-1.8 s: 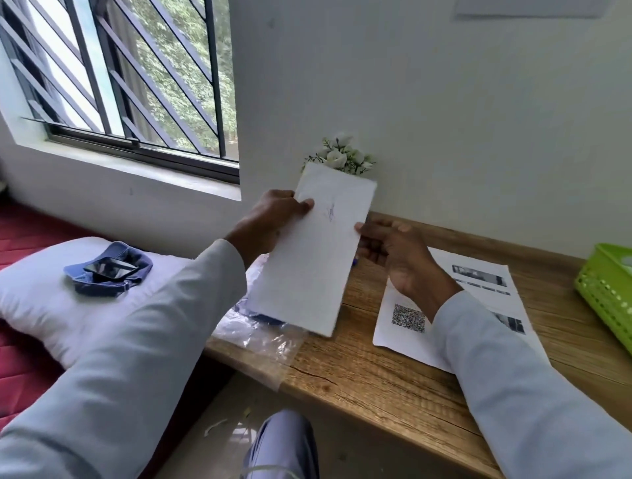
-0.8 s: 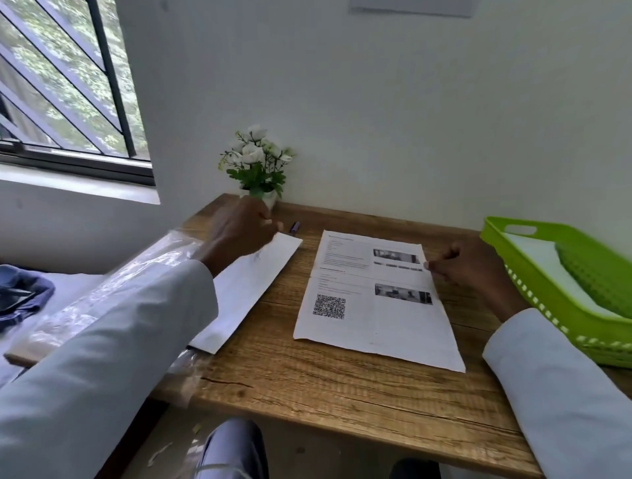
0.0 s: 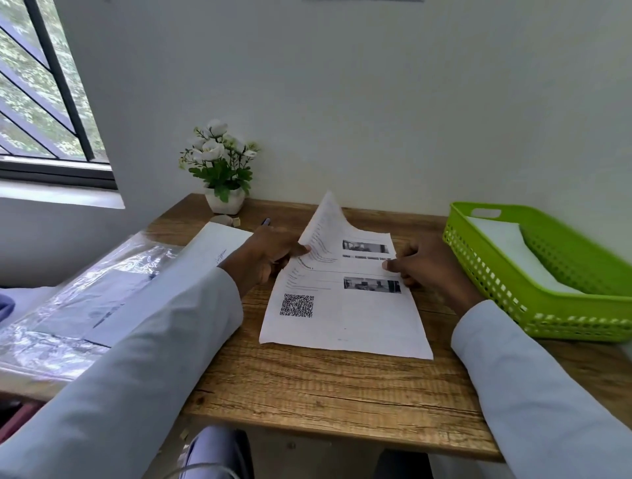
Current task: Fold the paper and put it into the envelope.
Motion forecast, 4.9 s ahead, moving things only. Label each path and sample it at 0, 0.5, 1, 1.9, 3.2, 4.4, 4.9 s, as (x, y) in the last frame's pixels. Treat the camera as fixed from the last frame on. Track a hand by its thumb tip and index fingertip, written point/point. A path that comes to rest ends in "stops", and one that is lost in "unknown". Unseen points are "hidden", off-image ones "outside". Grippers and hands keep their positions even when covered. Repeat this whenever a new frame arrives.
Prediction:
long white envelope: (174, 281) (174, 281) (174, 281) (174, 281) (174, 281) (174, 281) (205, 285)
printed paper sheet with QR code: (346, 286) (349, 237) (345, 237) (363, 261) (358, 232) (354, 219) (364, 230)
left hand: (306, 249)/(302, 249) (298, 214)/(302, 209) (295, 247)/(305, 228) (316, 241)/(313, 218) (313, 222)/(312, 219) (306, 224)/(302, 218) (240, 220)/(221, 217)
right hand: (383, 265)/(400, 266) (388, 241)/(385, 236) (393, 243)/(386, 229) (407, 229)/(408, 213) (403, 220)/(406, 212) (396, 216)/(403, 207) (390, 235)/(393, 221)

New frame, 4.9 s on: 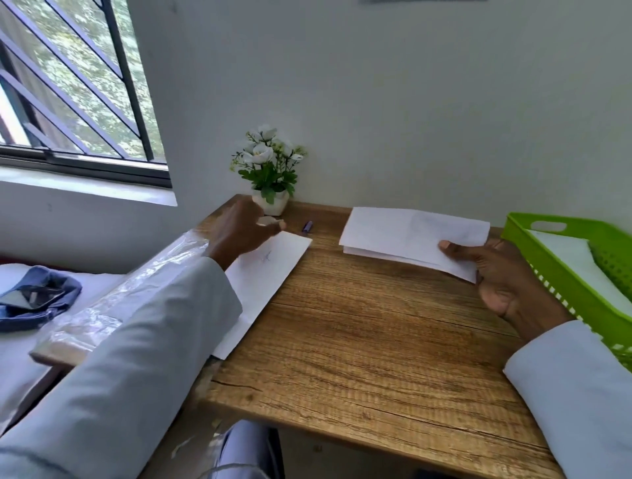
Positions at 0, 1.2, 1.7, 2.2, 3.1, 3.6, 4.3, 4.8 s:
long white envelope: (253, 284) (312, 272) (321, 290) (323, 288) (326, 288) (326, 288) (329, 285) (332, 287)
printed paper sheet with QR code: (415, 239) (465, 206) (445, 237) (446, 234) (393, 246) (467, 237) (482, 241) (479, 233)
left hand: (286, 223)/(268, 218) (371, 268)/(385, 248) (410, 296)/(395, 270) (406, 276)/(383, 252) (404, 278)/(368, 283) (396, 271)/(406, 260) (401, 269)/(410, 268) (405, 268)/(412, 265)
right hand: (440, 246)/(445, 230) (485, 232)/(500, 219) (478, 250)/(493, 240) (479, 241)/(488, 229) (413, 243)/(420, 238) (493, 233)/(498, 222) (452, 242)/(473, 237) (451, 256)/(469, 244)

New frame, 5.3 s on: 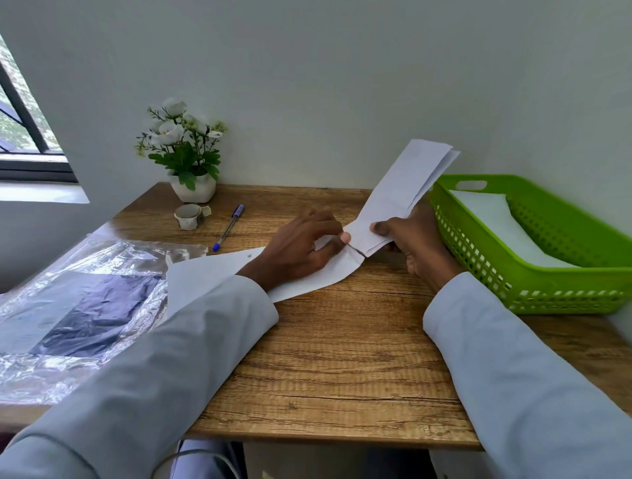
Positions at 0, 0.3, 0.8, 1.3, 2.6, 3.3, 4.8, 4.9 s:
long white envelope: (257, 275) (257, 274) (254, 275) (244, 263) (267, 247) (286, 242) (299, 255) (297, 255)
printed paper sheet with QR code: (400, 198) (387, 189) (384, 211) (384, 205) (387, 192) (368, 170) hidden hidden
left hand: (347, 234)/(343, 239) (368, 272)/(349, 241) (344, 286)/(329, 205) (339, 273)/(325, 195) (294, 192)/(298, 201) (299, 180)/(304, 184) (322, 183)/(319, 190) (318, 183)/(314, 192)
right hand: (373, 226)/(389, 208) (354, 219)/(371, 209) (348, 228)/(359, 216) (342, 220)/(362, 210) (339, 222)/(345, 207) (381, 179)/(376, 183) (350, 206)/(350, 201) (354, 205)/(351, 201)

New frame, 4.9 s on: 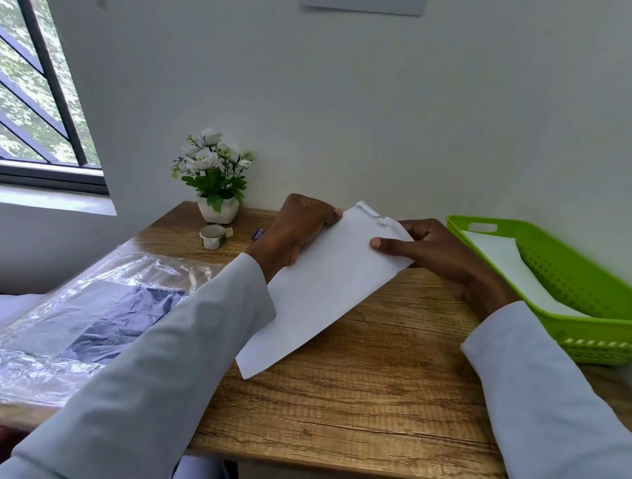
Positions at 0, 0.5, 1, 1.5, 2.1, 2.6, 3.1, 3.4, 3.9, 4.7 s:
long white envelope: (316, 282) (336, 298) (349, 307) (369, 318) (364, 334) (324, 322) (335, 321) (342, 289) (343, 254) (321, 294)
left hand: (341, 216)/(335, 223) (339, 225)/(338, 226) (337, 226)/(337, 216) (339, 226)/(346, 226) (356, 238)/(356, 232) (334, 221)/(332, 224) (319, 213)/(331, 221) (289, 194)/(302, 197) (287, 200)/(274, 206) (263, 264)/(261, 258)
right hand: (374, 240)/(370, 235) (396, 218)/(397, 210) (380, 228)/(377, 222) (388, 234)/(379, 231) (362, 235)/(365, 234) (373, 231)/(372, 234) (382, 227)/(385, 230) (348, 233)/(351, 223) (372, 283)/(366, 252) (389, 290)/(396, 285)

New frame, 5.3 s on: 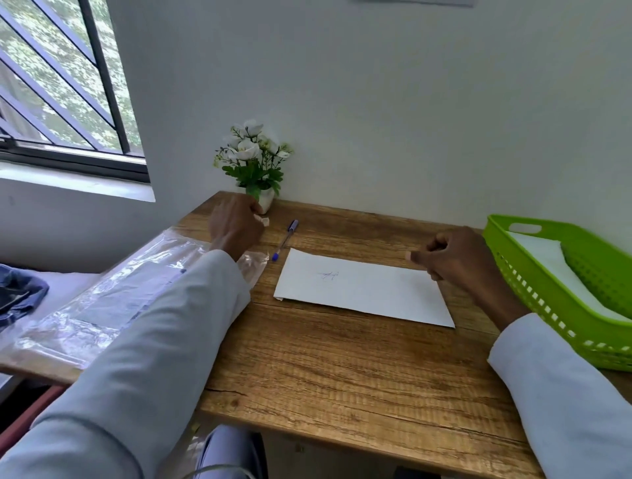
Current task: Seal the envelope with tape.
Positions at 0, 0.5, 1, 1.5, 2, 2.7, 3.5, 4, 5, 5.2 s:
small patterned tape roll: (259, 220) (286, 216) (356, 245) (358, 250) (379, 247) (360, 218) (373, 218) (365, 225) (302, 198) (275, 207)
small green piece of tape: hidden hidden hidden hidden hidden hidden (380, 223) (385, 227) (394, 224) (385, 230)
left hand: (261, 221)/(261, 212) (289, 225)/(288, 216) (340, 263)/(352, 250) (356, 242)/(359, 244) (361, 249)/(366, 241) (347, 223)/(358, 217) (367, 246)/(377, 212) (378, 236)/(379, 232) (316, 205)/(304, 200) (269, 211)/(271, 214)
right hand: (406, 253)/(424, 259) (381, 246)/(388, 250) (367, 249)/(375, 225) (359, 253)/(360, 229) (384, 235)/(386, 229) (382, 238)/(382, 225) (380, 237)/(388, 218) (380, 229)/(383, 227) (393, 226)/(396, 224) (387, 235)/(391, 228)

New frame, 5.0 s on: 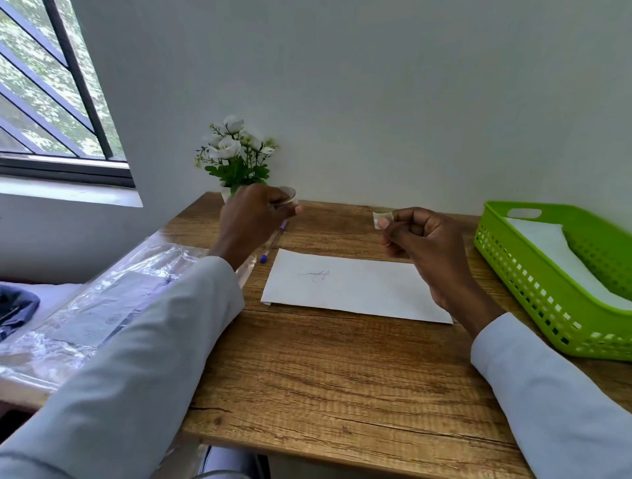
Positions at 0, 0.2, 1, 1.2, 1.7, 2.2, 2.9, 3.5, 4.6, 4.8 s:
long white envelope: (355, 286) (355, 286) (355, 286) (355, 286) (355, 286) (355, 285) (352, 278) (351, 276) (357, 272) (348, 273)
small patterned tape roll: (284, 197) (259, 207) (233, 224) stops
small green piece of tape: (382, 219) (374, 226) (376, 236) (378, 236) (430, 253) (422, 262) (418, 249) (416, 246) (418, 239) (414, 245)
left hand: (301, 203)/(289, 198) (253, 212)/(257, 215) (228, 225)/(229, 211) (270, 226)/(278, 218) (413, 294)/(393, 258) (407, 276)/(397, 264) (411, 249)/(401, 250) (410, 242)/(399, 244) (418, 231)/(408, 240) (420, 233)/(411, 241)
right hand: (382, 221)/(385, 218) (376, 231)/(379, 224) (379, 233)/(381, 224) (381, 234)/(383, 230) (434, 258)/(439, 258) (423, 262)/(433, 265) (423, 249)/(434, 250) (422, 246)/(433, 247) (421, 241)/(420, 240) (417, 251)/(415, 240)

